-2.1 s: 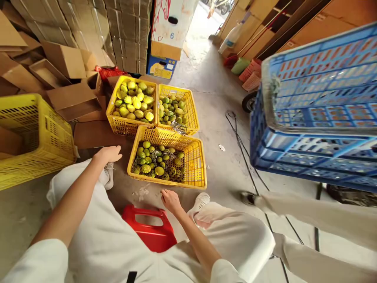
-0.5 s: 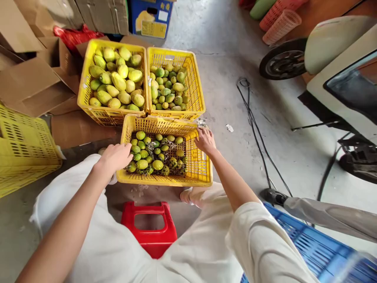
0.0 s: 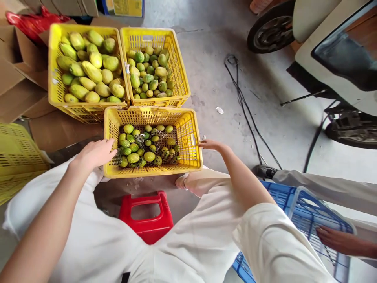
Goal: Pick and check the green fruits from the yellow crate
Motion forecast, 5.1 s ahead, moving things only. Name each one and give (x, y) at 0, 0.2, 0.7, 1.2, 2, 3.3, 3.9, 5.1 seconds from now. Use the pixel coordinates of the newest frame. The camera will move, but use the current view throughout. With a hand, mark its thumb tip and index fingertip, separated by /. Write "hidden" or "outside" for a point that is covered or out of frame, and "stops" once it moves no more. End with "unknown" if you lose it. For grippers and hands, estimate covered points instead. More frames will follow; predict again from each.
crumpled silvery perforated netting: (203, 140) (201, 140) (172, 152) (169, 154) (170, 150) (165, 146) (166, 145) (168, 141)
right hand: (195, 147)/(197, 145) (199, 140)/(198, 139) (174, 150)/(176, 148) (169, 156)/(171, 153) (191, 157)/(187, 154) (149, 156)/(150, 148) (153, 151)/(150, 146) (171, 147)/(171, 140)

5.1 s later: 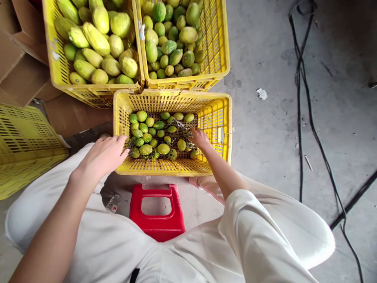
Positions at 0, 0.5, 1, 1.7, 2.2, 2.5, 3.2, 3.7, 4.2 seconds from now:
crumpled silvery perforated netting: (185, 132) (185, 138) (182, 140) (174, 131) (189, 124) (195, 125) (170, 138) (175, 140) (189, 143)
left hand: (125, 147)/(123, 141) (126, 147)/(125, 139) (128, 148)/(128, 140) (123, 151)/(126, 148) (130, 151)/(130, 146) (131, 150)/(133, 147) (128, 158)/(130, 157) (132, 152)/(132, 150) (144, 152)/(142, 152)
right hand: (187, 139)/(188, 130) (189, 148)/(186, 131) (179, 142)/(182, 136) (172, 132)/(176, 127) (189, 127)/(191, 126) (189, 130)/(192, 124) (169, 142)/(175, 133) (179, 141)/(180, 136) (191, 142)/(188, 137)

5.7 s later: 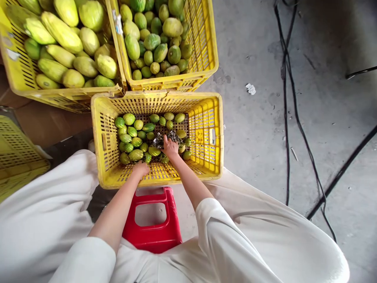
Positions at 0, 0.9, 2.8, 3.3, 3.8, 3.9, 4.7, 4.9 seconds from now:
crumpled silvery perforated netting: (167, 140) (160, 149) (186, 128) (185, 121) (162, 133) (161, 130) (182, 130) (181, 126)
left hand: (154, 169)/(152, 163) (157, 170)/(156, 161) (172, 139)/(171, 130) (127, 179)/(132, 176) (135, 175)/(141, 169) (136, 176)/(143, 171) stops
right hand: (162, 148)/(163, 135) (162, 158)/(166, 142) (176, 133)/(184, 123) (188, 132)/(190, 122) (169, 142)/(165, 132) (168, 143)/(163, 133) (176, 143)/(177, 134) (177, 136)/(179, 127)

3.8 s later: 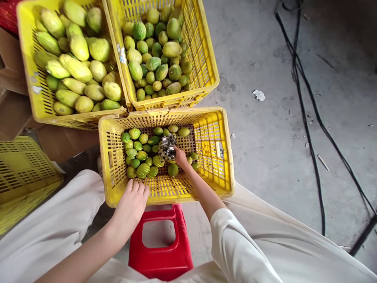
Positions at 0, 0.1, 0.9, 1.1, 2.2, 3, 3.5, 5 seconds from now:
crumpled silvery perforated netting: (167, 147) (166, 145) (187, 143) (186, 139) (187, 147) (187, 147) (187, 147) hidden
large yellow-green fruit: (131, 172) (131, 172) (131, 172) (131, 172) (131, 172) (131, 172) (130, 171) (155, 169)
small green fruit: (184, 132) (184, 132) (184, 132) (184, 132) (182, 130) (181, 160) (178, 166) (237, 235)
left hand: (141, 193)/(147, 185) (142, 194)/(149, 187) (143, 195)/(150, 189) (143, 196)/(149, 188) (146, 202)/(155, 194) (142, 180)/(142, 172) (148, 177)/(146, 166) (147, 165)/(159, 155)
right hand: (175, 154)/(171, 144) (175, 155)/(169, 145) (183, 154)/(184, 145) (183, 148)/(185, 138) (179, 133)/(185, 126) (174, 146)/(176, 149) (177, 159)/(172, 158) (194, 153)/(189, 151)

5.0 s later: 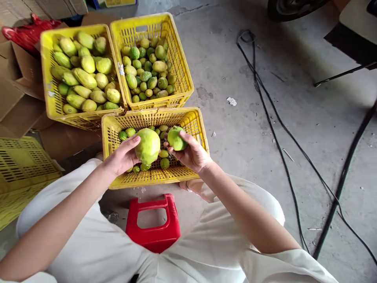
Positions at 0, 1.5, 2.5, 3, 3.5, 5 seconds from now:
large yellow-green fruit: (147, 145) (134, 140) (137, 142) (137, 144) (135, 142) (132, 135)
left hand: (142, 135)/(150, 136) (124, 122)/(141, 128) (126, 126)/(142, 122) (134, 129)/(142, 128) (127, 126)/(142, 122) (124, 126)/(136, 118)
right hand: (173, 130)/(170, 131) (180, 124)/(172, 124) (180, 123)/(172, 120) (175, 130)/(168, 121) (181, 122)/(172, 121) (178, 121)/(171, 119)

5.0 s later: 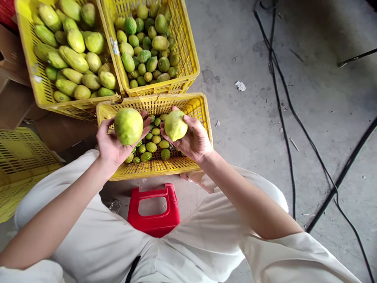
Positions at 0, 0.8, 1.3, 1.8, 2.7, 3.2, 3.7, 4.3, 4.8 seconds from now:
large yellow-green fruit: (128, 126) (127, 133) (128, 133) (141, 131) (140, 137) (138, 137) (142, 131) (138, 136) (142, 134)
small green fruit: (176, 125) (182, 125) (181, 122) (177, 119) (181, 125) (179, 131) (177, 124) (179, 130) (168, 131)
left hand: (118, 116)/(131, 106) (119, 112)/(135, 113) (120, 116)/(135, 108) (137, 120)/(145, 111) (143, 124)/(147, 121) (147, 126)/(143, 123) (136, 115)/(144, 119) (142, 123)/(143, 121) (133, 116)/(139, 123)
right hand: (180, 109)/(171, 106) (185, 106)/(177, 111) (186, 107)/(176, 109) (185, 105)/(172, 108) (179, 105)/(173, 114) (176, 108)/(173, 120) (180, 105)/(173, 112) (169, 116)/(172, 120) (171, 114)/(167, 119)

